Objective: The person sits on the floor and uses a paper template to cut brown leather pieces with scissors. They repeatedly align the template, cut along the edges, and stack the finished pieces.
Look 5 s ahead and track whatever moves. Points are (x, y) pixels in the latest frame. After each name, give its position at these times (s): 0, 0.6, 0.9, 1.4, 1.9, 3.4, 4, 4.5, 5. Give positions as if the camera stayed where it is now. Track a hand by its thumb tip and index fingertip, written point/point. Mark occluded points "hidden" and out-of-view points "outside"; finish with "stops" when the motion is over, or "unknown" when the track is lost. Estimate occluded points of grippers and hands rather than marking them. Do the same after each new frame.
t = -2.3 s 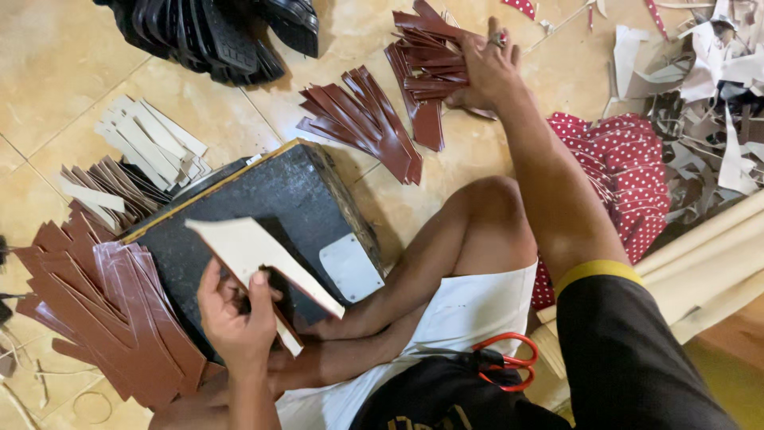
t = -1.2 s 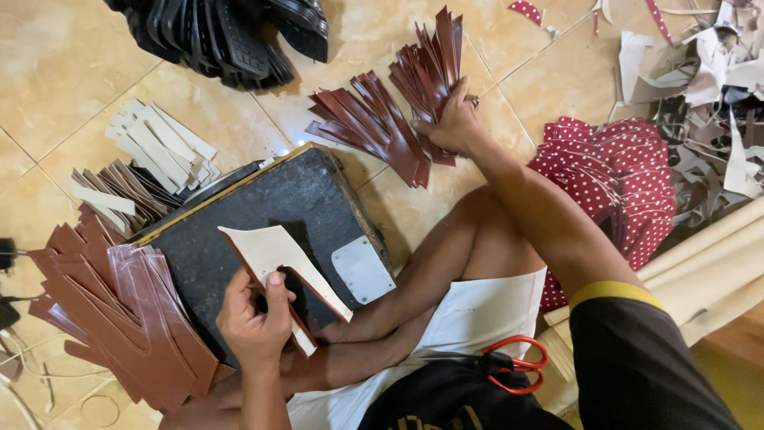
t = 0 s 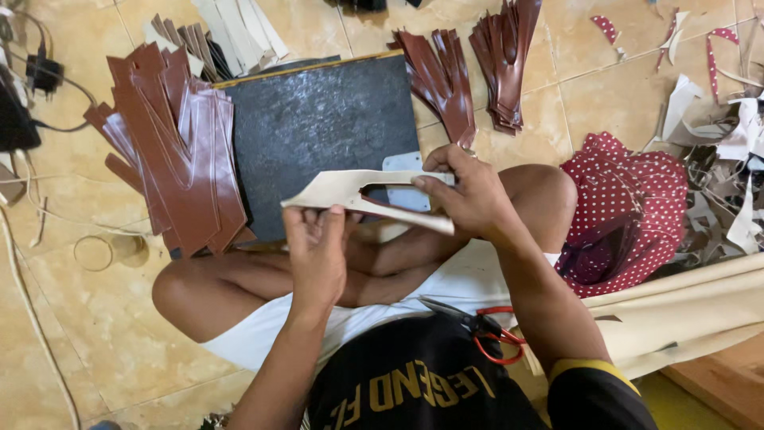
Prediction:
Y-shaped brown leather piece with cream backing: (352, 189) (319, 206) (323, 206) (321, 205) (334, 218) (440, 202) (480, 215) (450, 211) (440, 97)
left hand: (332, 205)/(308, 184) (398, 194)/(396, 178) (403, 195)/(401, 178) (400, 196)/(404, 191) (417, 190)/(418, 181) (430, 198)/(424, 192) (421, 183)/(426, 152) (443, 201)/(443, 174) (238, 188)/(193, 164)
right hand: (417, 182)/(424, 166) (421, 185)/(416, 170) (420, 186)/(414, 173) (431, 192)/(421, 179) (434, 167)/(438, 175) (443, 157)/(451, 172) (619, 118)/(593, 130) (477, 207)/(461, 188) (428, 134)/(475, 94)

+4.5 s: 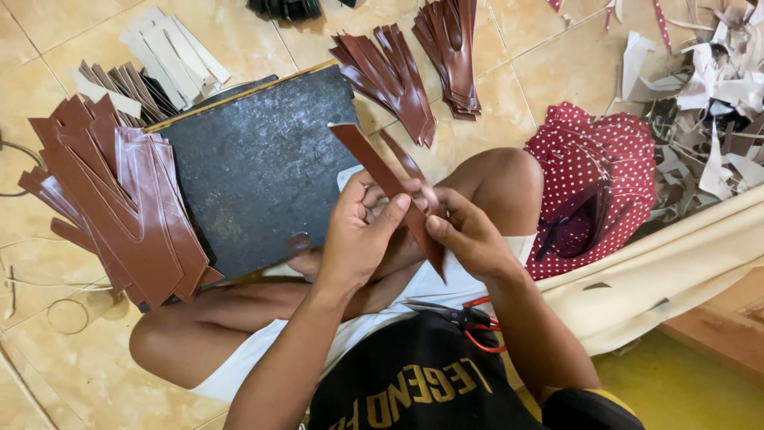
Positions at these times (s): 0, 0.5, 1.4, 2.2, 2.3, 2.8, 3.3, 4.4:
Y-shaped brown leather piece with cream backing: (412, 209) (393, 84) stops
Y-shaped brown leather piece with stained cream backing: (125, 233) (125, 233) (69, 221) (311, 215) (316, 216) (353, 210) (361, 213) (395, 189)
left hand: (405, 199)/(401, 171) (194, 222)/(138, 209) (106, 245)/(86, 246) (83, 258)/(49, 250) (180, 233)/(158, 220) (372, 204)/(363, 182) (379, 204)/(371, 191) (388, 198)/(373, 196)
right hand: (440, 199)/(422, 180) (389, 124)/(428, 75) (387, 174)/(391, 150) (364, 225)/(342, 214) (371, 227)/(358, 208) (389, 182)/(375, 175) (405, 172)/(395, 160) (395, 147)/(401, 162)

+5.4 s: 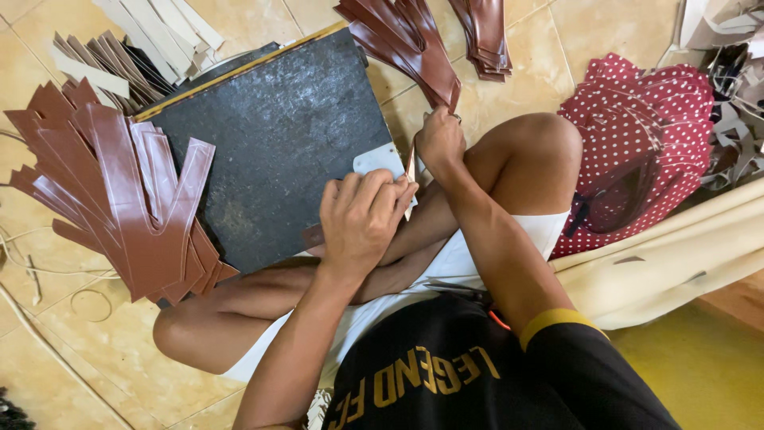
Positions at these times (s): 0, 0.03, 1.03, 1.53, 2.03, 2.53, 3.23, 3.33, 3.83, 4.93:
Y-shaped brown leather piece with stained cream backing: (411, 179) (411, 180) (353, 189) (302, 198) (298, 197) (315, 211) (383, 157) (389, 156) (398, 161) (409, 200)
left hand: (414, 186)/(399, 196) (415, 186)/(400, 194) (335, 213)/(325, 180) (392, 200)/(386, 173) (390, 202)/(393, 184) (403, 192)/(399, 178) (413, 200)/(408, 183) (417, 201)/(414, 180) (424, 203)/(421, 185) (390, 194)/(392, 173)
right hand: (425, 117)/(437, 122) (426, 117)/(437, 121) (420, 222)/(431, 208) (418, 177)/(407, 164) (439, 185)/(408, 175) (415, 142)/(419, 156) (423, 124)/(427, 140) (426, 125)/(428, 138) (463, 93)/(451, 109) (429, 190)/(419, 167)

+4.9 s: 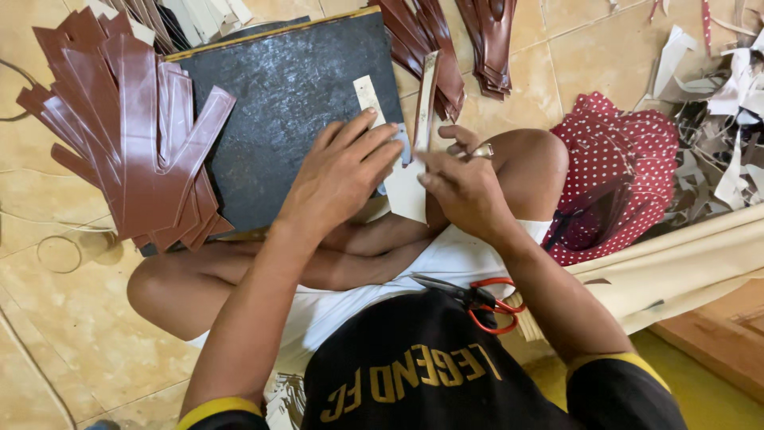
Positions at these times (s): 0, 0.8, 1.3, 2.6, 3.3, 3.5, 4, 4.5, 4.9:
Y-shaped brown leather piece with stained cream backing: (406, 179) (401, 144) (425, 144) (427, 118) (516, 135) (391, 154) (293, 180) (302, 185) (299, 186)
left hand: (389, 170)/(395, 148) (393, 186)/(389, 170) (400, 188)/(406, 173) (421, 182)/(411, 176) (437, 195)/(400, 116) (376, 154)/(327, 96) (369, 165)/(370, 144) (394, 168)/(394, 154) (387, 168)/(393, 163)
right hand: (425, 174)/(419, 150) (414, 179)/(397, 162) (437, 169)/(442, 170) (413, 122)/(414, 137) (504, 125)/(501, 106) (426, 154)/(439, 128) (410, 158)/(407, 145) (421, 159)/(410, 148) (438, 165)/(414, 151)

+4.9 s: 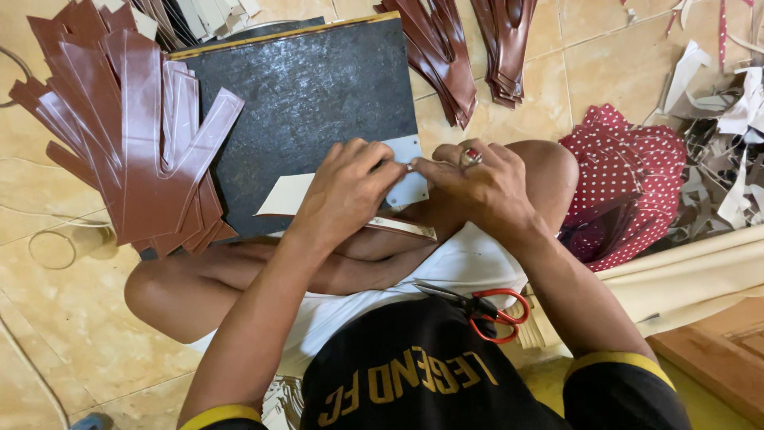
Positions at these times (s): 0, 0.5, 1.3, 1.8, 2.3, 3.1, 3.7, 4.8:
Y-shaped brown leather piece with stained cream backing: (301, 196) (395, 210) (414, 202) (427, 187) (427, 174) (545, 260) (536, 118) (443, 71)
Y-shaped brown leather piece with cream backing: (159, 182) (159, 182) (159, 182) (159, 182) (159, 182) (159, 182) (159, 182) (318, 216)
left hand: (393, 179)/(399, 175) (415, 173)/(413, 168) (419, 176)/(406, 175) (417, 183)/(407, 181) (423, 195)/(420, 186) (437, 273)/(456, 202) (371, 228)/(367, 187) (294, 235)/(307, 171)
right hand: (444, 178)/(421, 163) (428, 138)/(428, 152) (417, 126)/(428, 136) (420, 119)/(423, 119) (417, 99)/(429, 99) (600, 123)/(543, 121) (566, 109)/(565, 94) (462, 209)/(462, 181)

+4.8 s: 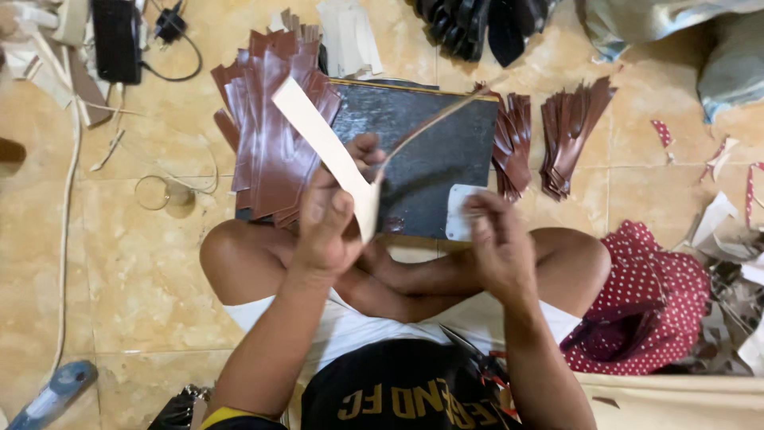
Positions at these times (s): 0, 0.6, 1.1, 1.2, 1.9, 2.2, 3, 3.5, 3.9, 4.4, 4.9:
Y-shaped brown leather piece with cream backing: (362, 191) (400, 194) (411, 207) (412, 207) (429, 207) (436, 202) (442, 198) (440, 206) (438, 211) (515, 182) (390, 200)
left hand: (343, 198)/(358, 157) (395, 198)/(391, 170) (412, 206)/(422, 184) (412, 206)/(424, 187) (432, 193)/(439, 181) (433, 196)/(435, 182) (433, 196)/(436, 185) (437, 198)/(439, 188) (441, 204)/(447, 191) (442, 205)/(446, 185) (365, 201)/(368, 184)
right hand: (476, 222)/(478, 199) (415, 187)/(420, 165) (443, 191)/(437, 178) (446, 192)/(439, 180) (450, 169)/(449, 180) (456, 163)/(452, 178) (447, 161)/(449, 177) (448, 172)/(452, 183) (453, 184)/(462, 185) (629, 166)/(624, 173) (442, 238)/(451, 219)

